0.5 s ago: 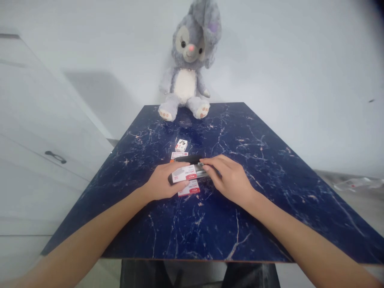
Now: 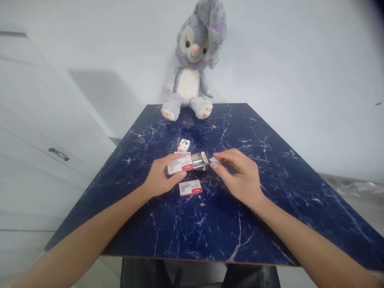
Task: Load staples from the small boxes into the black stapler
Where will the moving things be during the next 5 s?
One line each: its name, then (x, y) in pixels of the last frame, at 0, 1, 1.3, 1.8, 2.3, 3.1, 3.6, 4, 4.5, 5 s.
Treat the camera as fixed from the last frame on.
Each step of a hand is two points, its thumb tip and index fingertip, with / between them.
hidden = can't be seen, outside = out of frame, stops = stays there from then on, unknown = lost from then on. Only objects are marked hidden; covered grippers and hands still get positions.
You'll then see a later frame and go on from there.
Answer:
black stapler with orange button: (195, 166) (195, 166) (195, 166) (195, 166) (195, 166) (195, 166) (188, 162) stops
red and white staple box: (180, 165) (180, 164) (183, 170) (185, 169) (185, 171) (186, 173) (190, 178) stops
silver strip of staples: (214, 160) (204, 172) hidden hidden hidden (210, 160) hidden hidden hidden hidden
left hand: (184, 173)/(186, 157) (184, 174)/(185, 157) (187, 180)/(190, 162) (187, 178)/(190, 162) (188, 179)/(190, 162) (190, 181)/(188, 165) (181, 166)/(184, 156) (179, 171)/(176, 160) (179, 168)/(177, 162) (178, 168)/(176, 162)
right hand: (214, 165)/(214, 157) (207, 176)/(202, 165) (204, 181)/(199, 173) (205, 181)/(195, 172) (203, 179)/(197, 169) (213, 162)/(210, 155) (221, 161)/(221, 161) (211, 165)/(213, 168) (202, 168)/(208, 173) (205, 168)/(205, 170)

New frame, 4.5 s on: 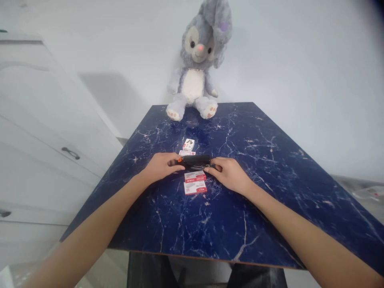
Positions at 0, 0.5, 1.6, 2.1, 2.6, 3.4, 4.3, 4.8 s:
right hand: (206, 167)/(212, 172) (210, 167)/(209, 169) (204, 168)/(214, 170) (216, 166)/(217, 166) (235, 160)/(230, 151) (227, 166)/(224, 156) (229, 167)/(229, 167) (228, 161)/(226, 160)

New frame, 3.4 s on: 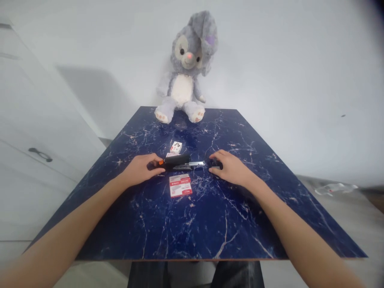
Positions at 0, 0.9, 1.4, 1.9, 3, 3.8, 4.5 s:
black stapler with orange button: (174, 162) (174, 162) (174, 162) (175, 163) (175, 161) (181, 167) (182, 167)
silver strip of staples: hidden (209, 168) (210, 162) (213, 162) (210, 160) (201, 168) (200, 169)
left hand: (163, 170)/(161, 163) (163, 170)/(161, 163) (164, 170)/(161, 163) (164, 170)/(161, 163) (164, 170)/(162, 163) (170, 176)/(166, 169) (169, 176)/(167, 169)
right hand: (212, 169)/(210, 159) (214, 170)/(213, 170) (213, 164)/(211, 163) (213, 163)/(214, 163) (210, 164)/(213, 162) (204, 171)/(206, 169) (206, 170)/(204, 171)

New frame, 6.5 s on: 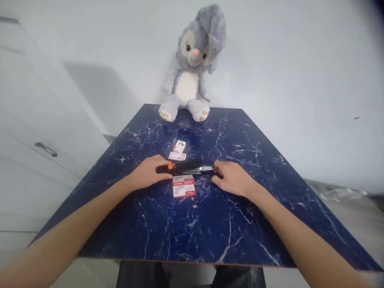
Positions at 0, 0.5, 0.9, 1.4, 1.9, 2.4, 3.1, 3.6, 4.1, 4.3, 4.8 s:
black stapler with orange button: (185, 166) (184, 166) (184, 166) (183, 167) (184, 167) (185, 164) (198, 165) stops
red and white staple box: (183, 180) (183, 180) (183, 180) (183, 180) (183, 180) (183, 180) (205, 176) (203, 178) (205, 186) (204, 185) (209, 185)
red and white staple box: (184, 190) (184, 190) (184, 190) (184, 190) (184, 190) (184, 190) (203, 197) (206, 202) (162, 194) (172, 182) (191, 180)
left hand: (172, 176)/(174, 166) (173, 176)/(173, 167) (173, 176)/(173, 167) (172, 175)/(174, 167) (173, 175)/(175, 166) (177, 176)/(177, 165) (193, 211)/(195, 202) (197, 213)/(202, 202) (161, 203)/(162, 193) (173, 187)/(166, 185) (192, 184)/(190, 181)
right hand: (216, 176)/(218, 175) (214, 176)/(216, 175) (210, 177)/(210, 175) (207, 179)/(204, 176) (203, 181)/(200, 174) (203, 175)/(198, 163) (200, 180)/(206, 174) (214, 183)/(207, 173) (208, 199)/(203, 187) (208, 198)/(204, 186) (211, 199)/(210, 188)

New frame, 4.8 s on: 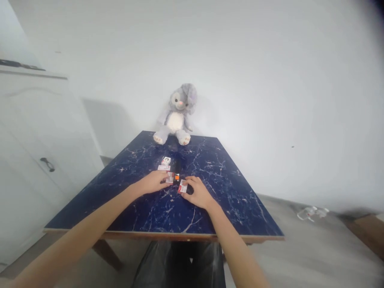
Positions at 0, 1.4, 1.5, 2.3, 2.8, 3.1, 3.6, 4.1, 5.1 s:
red and white staple box: (183, 186) (189, 176) (189, 173) (171, 176) stops
red and white staple box: (164, 168) (163, 170) (163, 170) (163, 167) (164, 169) (164, 170) (165, 168) (167, 170) (171, 172)
left hand: (171, 184)/(171, 183) (161, 172)/(164, 170) (162, 173)/(163, 170) (167, 184)/(168, 164) (169, 183)/(171, 171) (169, 183)/(171, 177) (171, 182)/(173, 169) (171, 180)/(172, 164) (170, 178)/(170, 165)
right hand: (183, 195)/(183, 187) (190, 181)/(190, 172) (191, 178)/(191, 170) (186, 165)/(185, 162) (182, 168)/(182, 167) (183, 169)/(182, 168) (185, 170)/(183, 168) (184, 172)/(186, 162) (184, 174)/(183, 162)

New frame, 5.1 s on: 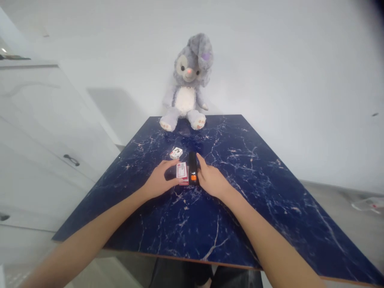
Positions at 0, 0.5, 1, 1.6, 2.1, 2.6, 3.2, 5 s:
black stapler with orange button: (193, 169) (192, 169) (192, 168) (192, 169) (192, 170) (193, 169) (192, 169) (236, 144)
red and white staple box: (184, 180) (184, 180) (184, 180) (184, 180) hidden hidden hidden (229, 159)
red and white staple box: (184, 184) hidden hidden hidden hidden hidden hidden (229, 162)
red and white staple box: (182, 170) (183, 172) (183, 172) (183, 173) (182, 173) (183, 173) (182, 173) (229, 154)
small white box with picture: (176, 153) (176, 153) (176, 153) (176, 153) (176, 153) (176, 153) (176, 153) (226, 146)
left hand: (180, 179)/(179, 162) (183, 184)/(180, 160) (184, 185)/(180, 160) (184, 189)/(183, 161) (183, 185)/(180, 161) stops
right hand: (199, 171)/(197, 154) (200, 172)/(197, 155) (200, 171)/(200, 153) (200, 171)/(196, 155) (199, 172)/(196, 155) (200, 172)/(196, 155) (200, 172)/(196, 155) (238, 147)/(246, 146)

